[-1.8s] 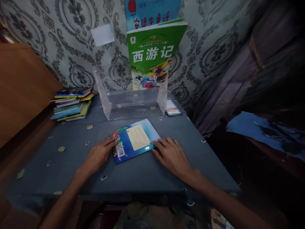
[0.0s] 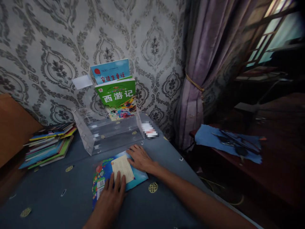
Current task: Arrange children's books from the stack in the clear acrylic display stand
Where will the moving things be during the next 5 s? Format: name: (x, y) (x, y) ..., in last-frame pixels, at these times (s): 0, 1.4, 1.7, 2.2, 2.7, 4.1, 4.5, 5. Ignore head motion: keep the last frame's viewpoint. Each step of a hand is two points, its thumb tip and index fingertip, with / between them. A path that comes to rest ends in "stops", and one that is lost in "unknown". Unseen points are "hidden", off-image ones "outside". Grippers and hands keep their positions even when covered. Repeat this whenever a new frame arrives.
blue children's book with a carp on the cover: (119, 174) (129, 170) (130, 169) (130, 168) (130, 168) (129, 168) (130, 168) (133, 171)
left hand: (118, 189)/(125, 177) (113, 174)/(124, 166) (118, 161)/(122, 155) (118, 156)/(121, 149) (119, 156)/(121, 150) (108, 172)/(121, 167) (109, 171)/(123, 170) (114, 173)/(125, 168)
right hand: (128, 159)/(127, 153) (145, 177)/(141, 175) (141, 170)/(137, 164) (124, 155)/(122, 150) (134, 148)/(131, 145) (139, 159)/(134, 156) stops

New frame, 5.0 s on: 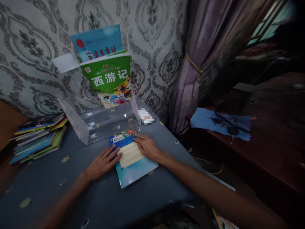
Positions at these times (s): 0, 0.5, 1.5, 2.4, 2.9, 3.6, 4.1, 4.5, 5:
blue children's book with a carp on the cover: (131, 156) (129, 146) (118, 138) (118, 138) (118, 138) (117, 139) (121, 143) (120, 143) (119, 141)
left hand: (112, 159)/(123, 154) (113, 147)/(116, 139) (99, 135)/(105, 135) (99, 136)/(104, 135) (97, 136)/(104, 136) (97, 137)/(104, 137) (104, 139)/(107, 140) (105, 140)/(108, 140) (109, 141)/(103, 135)
right hand: (137, 143)/(131, 140) (140, 136)/(133, 134) (132, 143)/(131, 144) (132, 142)/(130, 144) (132, 141)/(129, 142) (131, 142)/(129, 143) (131, 143)/(131, 145) (131, 143)/(132, 146) (131, 142)/(131, 143)

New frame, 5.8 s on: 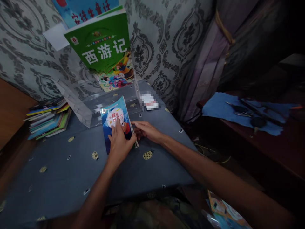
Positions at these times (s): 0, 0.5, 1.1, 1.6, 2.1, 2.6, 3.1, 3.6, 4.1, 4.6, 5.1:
blue children's book with a carp on the cover: (118, 125) (120, 126) (118, 127) (113, 118) (117, 118) (114, 114) (107, 121) (112, 141) (114, 146) (120, 143) (124, 137)
left hand: (135, 134)/(122, 119) (121, 131)/(113, 122) (104, 119)/(107, 119) (104, 120)/(103, 118) (109, 123)/(103, 120) (107, 122)/(103, 122) (94, 119)/(98, 122) (105, 122)/(103, 130) (115, 125)/(110, 133) (130, 116)/(125, 124) (137, 127)/(137, 122)
right hand: (132, 123)/(126, 124) (131, 128)/(128, 126) (130, 127)/(126, 123) (131, 120)/(126, 114) (132, 123)/(132, 117) (130, 120)/(128, 115) (121, 129)/(121, 132) (129, 120)/(128, 123) (130, 126)/(128, 123) (130, 124)/(129, 120) (136, 118)/(134, 113)

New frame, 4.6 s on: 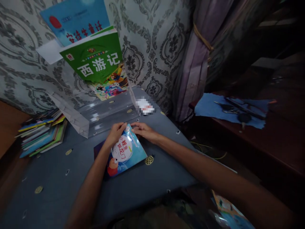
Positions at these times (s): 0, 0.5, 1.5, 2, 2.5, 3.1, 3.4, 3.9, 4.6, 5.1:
blue children's book with a carp on the cover: (120, 151) (123, 145) (123, 147) (122, 145) (123, 148) (130, 153) (129, 152) (126, 148) (127, 146) (127, 146)
left hand: (128, 123)/(124, 131) (136, 133)/(135, 129) (143, 146)/(143, 140) (143, 148)/(142, 140) (111, 143)/(111, 137) (117, 155)/(115, 148) (127, 165)/(124, 156) (137, 173)/(135, 156) (144, 167)/(140, 153) (145, 167)/(141, 153)
right hand: (129, 131)/(127, 127) (134, 125)/(131, 119) (139, 120)/(135, 120) (135, 131)/(129, 128) (137, 137)/(130, 130) (125, 132)/(119, 133) (130, 130)/(126, 129) (130, 128)/(127, 127) (134, 137)/(129, 135) (134, 138)/(129, 135)

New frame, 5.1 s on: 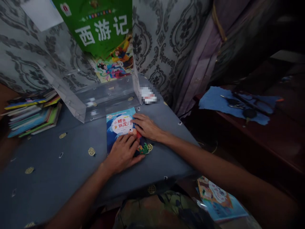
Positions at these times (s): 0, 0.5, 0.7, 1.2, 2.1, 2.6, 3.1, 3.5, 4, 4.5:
blue children's book with a carp on the cover: (126, 132) (127, 136) (127, 136) (128, 136) (128, 137) (127, 136) (127, 135) (127, 135) (126, 133) (117, 122)
left hand: (144, 153)/(140, 140) (125, 123)/(124, 118) (120, 119)/(119, 116) (119, 119)/(119, 116) (119, 119)/(120, 115) (119, 119)/(119, 115) (112, 120)/(109, 117) (107, 117)/(103, 112) (108, 113)/(107, 114) (87, 100)/(97, 102)
right hand: (134, 125)/(129, 122) (132, 119)/(127, 115) (131, 116)/(127, 112) (130, 114)/(127, 113) (134, 112)/(131, 109) (135, 112)/(132, 109) (134, 116)/(132, 110) (134, 117)/(131, 113) (134, 114)/(133, 106) (125, 95)/(124, 107)

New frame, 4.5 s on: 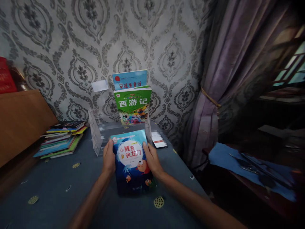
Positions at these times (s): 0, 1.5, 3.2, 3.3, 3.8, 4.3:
blue children's book with a carp on the cover: (132, 162) (132, 118) (133, 104) stops
left hand: (113, 138)/(118, 140) (118, 116)/(118, 112) unknown
right hand: (142, 142)/(139, 150) (147, 112)/(146, 115) (146, 96)/(144, 98) (145, 98)/(145, 99) (148, 102)/(148, 98) (149, 107)/(146, 105)

